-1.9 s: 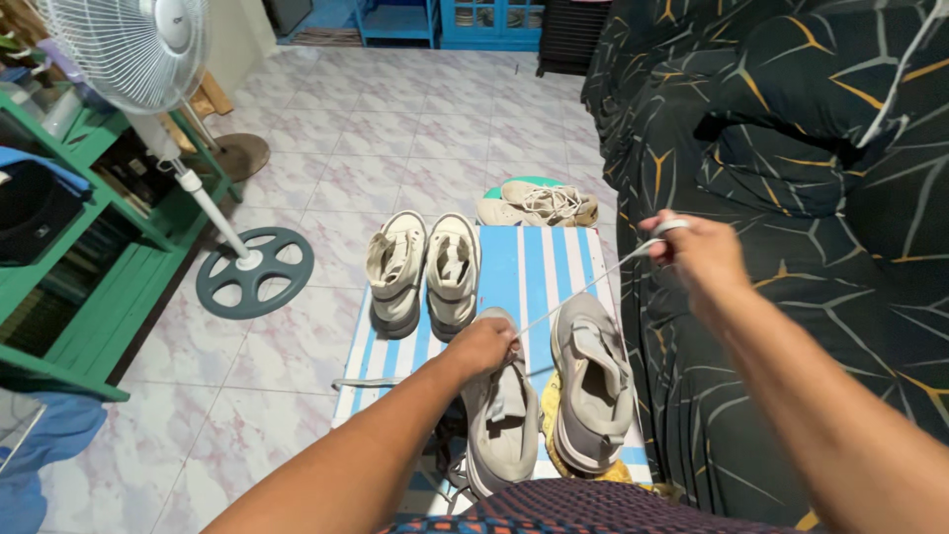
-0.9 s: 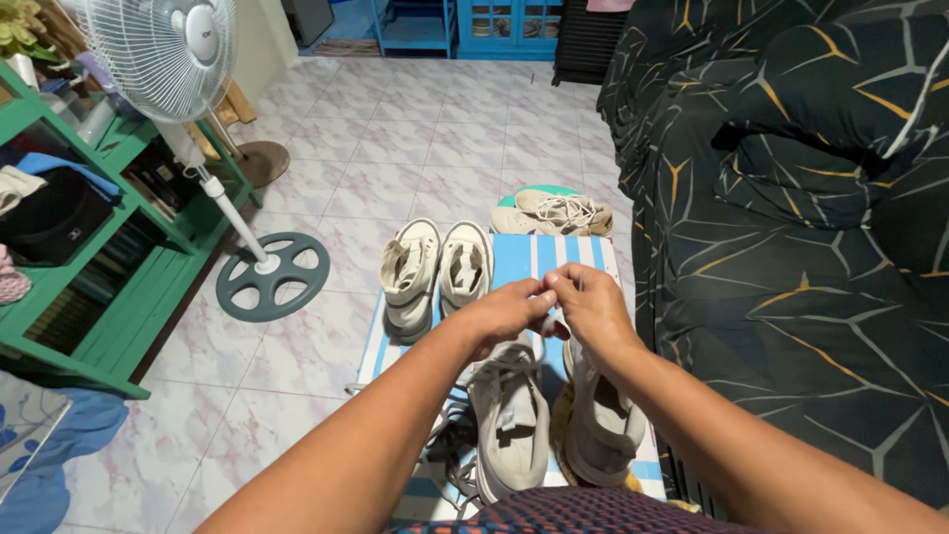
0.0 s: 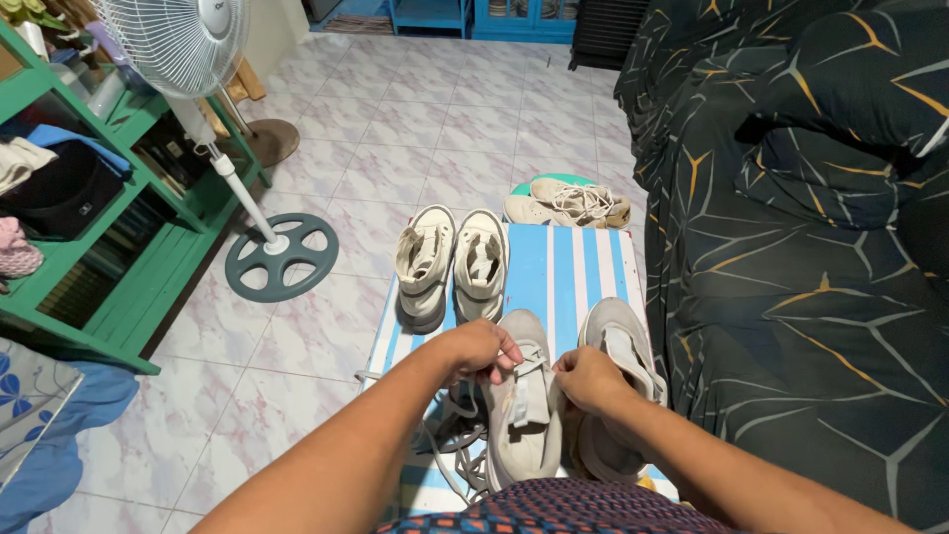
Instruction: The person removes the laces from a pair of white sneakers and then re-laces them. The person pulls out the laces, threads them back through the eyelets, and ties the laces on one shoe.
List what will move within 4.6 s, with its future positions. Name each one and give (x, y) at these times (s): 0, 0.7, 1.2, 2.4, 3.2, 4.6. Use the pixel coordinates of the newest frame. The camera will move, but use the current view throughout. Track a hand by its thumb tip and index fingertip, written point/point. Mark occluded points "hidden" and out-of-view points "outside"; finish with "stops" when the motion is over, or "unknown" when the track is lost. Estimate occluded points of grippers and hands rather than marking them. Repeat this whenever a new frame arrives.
white shoelace: (525, 365) (535, 365) (537, 363) (542, 366) (644, 342) (529, 366)
left hand: (500, 352)/(518, 358) (522, 370)/(523, 370) (522, 367)/(519, 367) (537, 393)/(515, 340) (521, 395)/(481, 339) (488, 361)/(486, 363)
right hand: (556, 373)/(556, 379) (551, 375)/(549, 382) (556, 383)/(553, 384) (572, 368)/(567, 364) (861, 295)/(843, 303) (584, 378)/(583, 373)

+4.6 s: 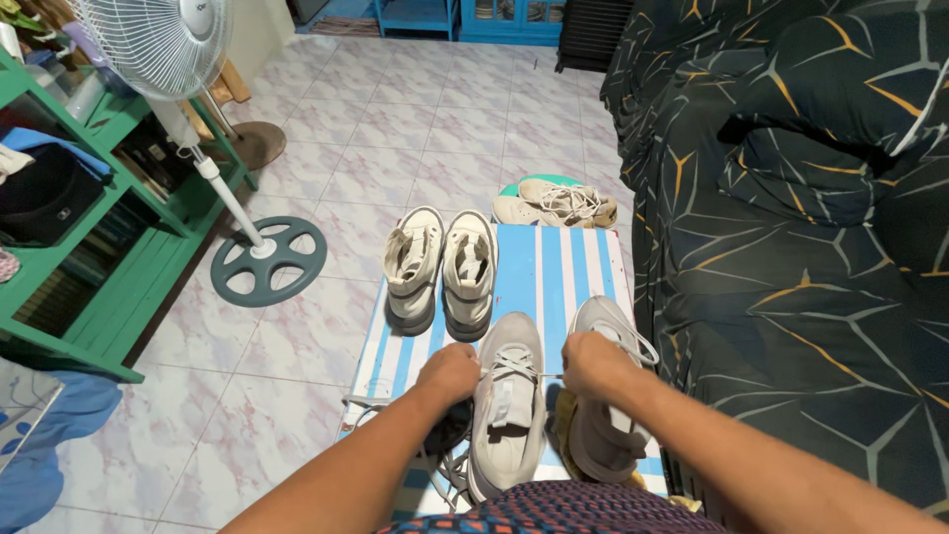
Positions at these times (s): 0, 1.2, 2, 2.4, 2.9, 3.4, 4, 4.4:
white shoelace: (517, 366) (531, 355) (598, 292) (552, 353) (493, 358) (487, 358) (489, 356) (482, 369)
left hand: (476, 362)/(475, 364) (476, 349)/(475, 362) (492, 379)/(480, 373) (476, 370)/(480, 366) (469, 372)/(483, 365) (466, 375)/(484, 363) (476, 363)/(480, 367) (449, 366)/(447, 368)
right hand: (571, 376)/(570, 372) (561, 322)/(572, 341) (762, 135)/(740, 125) (597, 277)/(591, 287) (509, 360)/(516, 363) (502, 361)/(508, 360) (499, 363)/(505, 361) (520, 397)/(517, 363)

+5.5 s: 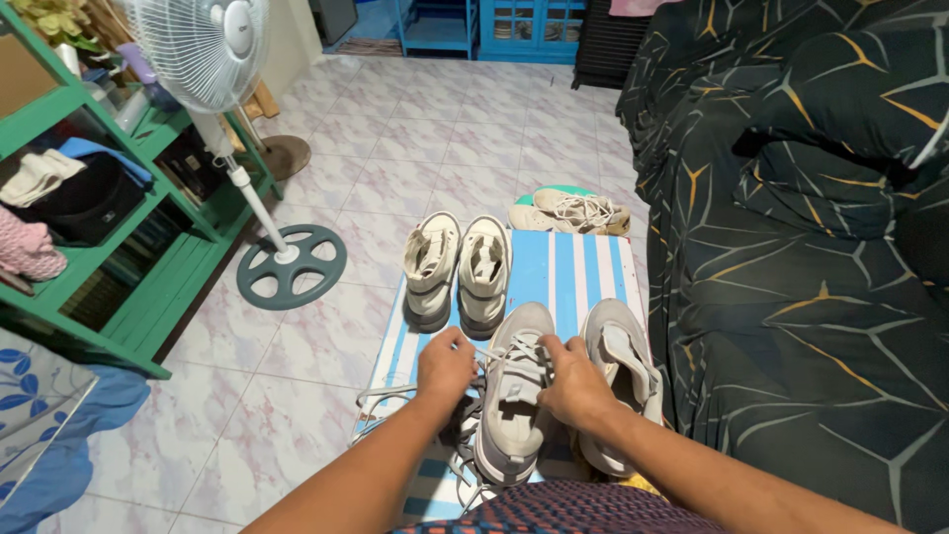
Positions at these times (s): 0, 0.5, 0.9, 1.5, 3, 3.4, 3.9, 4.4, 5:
white shoelace: (501, 356) (448, 357) (447, 380) (500, 356) (532, 352) (524, 355) (510, 356) (504, 349) (521, 293)
left hand: (467, 343)/(470, 352) (309, 359)/(315, 360) (353, 361)/(343, 368) (485, 351)/(478, 357) (518, 366)/(516, 356) (514, 364)/(514, 351) (492, 344)/(492, 348) (485, 321)/(477, 338) (486, 326)/(477, 331)
right hand: (545, 397)/(541, 341) (539, 393)/(552, 357) (538, 391)/(549, 373) (548, 383)/(557, 383) (546, 361)/(545, 357) (536, 367)/(536, 365) (543, 373)/(545, 343) (542, 360)/(546, 336) (578, 269)/(566, 273)

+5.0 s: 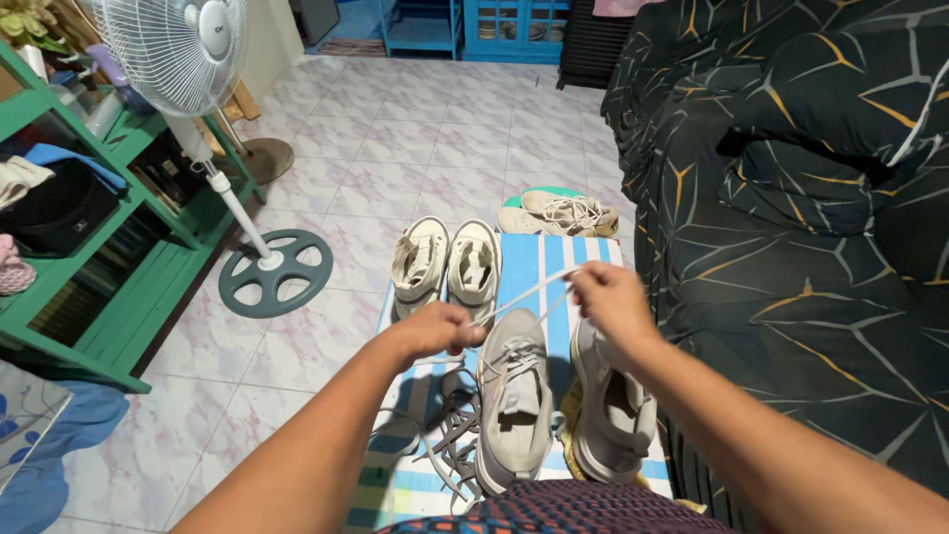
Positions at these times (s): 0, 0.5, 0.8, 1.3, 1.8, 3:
white shoelace: (516, 301) (586, 306) (609, 284) (562, 266) (526, 340) (540, 359)
left hand: (481, 335)/(471, 340) (517, 326)/(525, 321) (579, 289)/(581, 311) (589, 220)/(585, 236) (532, 287)/(540, 295) (526, 368)/(523, 366)
right hand: (574, 277)/(562, 282) (677, 231)/(664, 238) (712, 213)/(691, 224) (623, 247)/(608, 254) (537, 339)/(543, 346) (560, 376)/(555, 377)

